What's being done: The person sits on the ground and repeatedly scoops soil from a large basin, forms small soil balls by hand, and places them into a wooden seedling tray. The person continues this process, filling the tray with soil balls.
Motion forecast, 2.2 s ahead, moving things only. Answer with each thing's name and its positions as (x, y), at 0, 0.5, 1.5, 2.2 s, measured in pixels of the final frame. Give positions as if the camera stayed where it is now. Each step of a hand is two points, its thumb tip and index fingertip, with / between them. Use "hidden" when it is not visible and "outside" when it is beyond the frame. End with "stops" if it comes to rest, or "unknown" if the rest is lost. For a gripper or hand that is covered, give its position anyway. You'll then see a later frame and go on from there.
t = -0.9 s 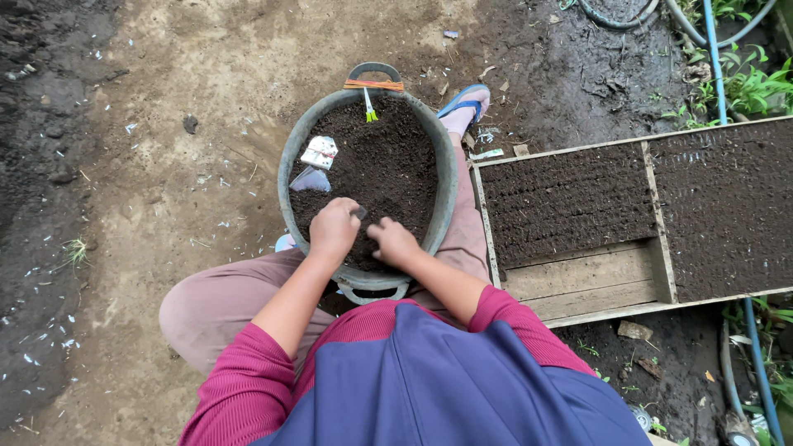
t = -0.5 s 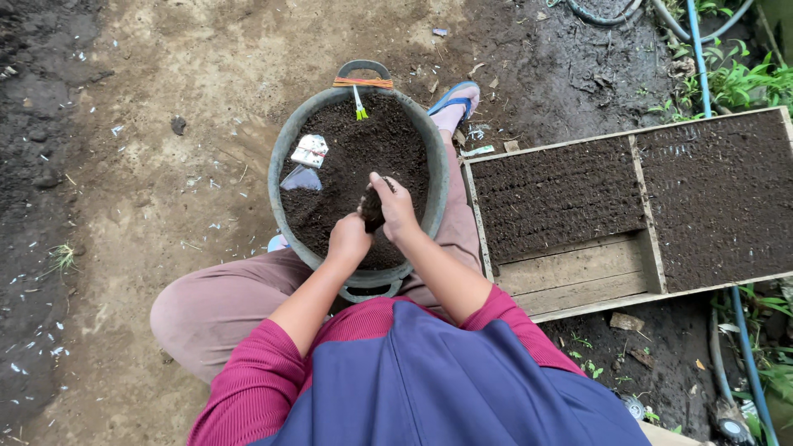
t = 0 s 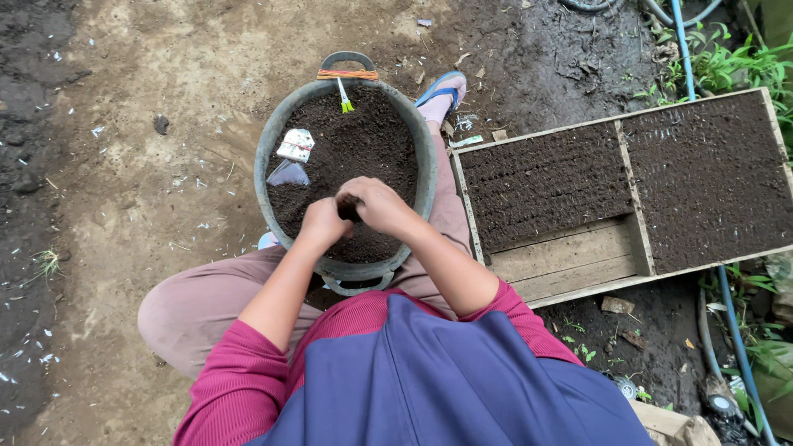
hand-formed dark soil lump: (349, 207) (366, 221) hidden hidden
left hand: (348, 229)/(341, 217) (366, 237)/(366, 227) (307, 199)/(317, 187) (306, 180)/(303, 186)
right hand: (354, 203)/(333, 198) (369, 229)/(366, 217) (483, 246)/(486, 243) (426, 183)/(424, 172)

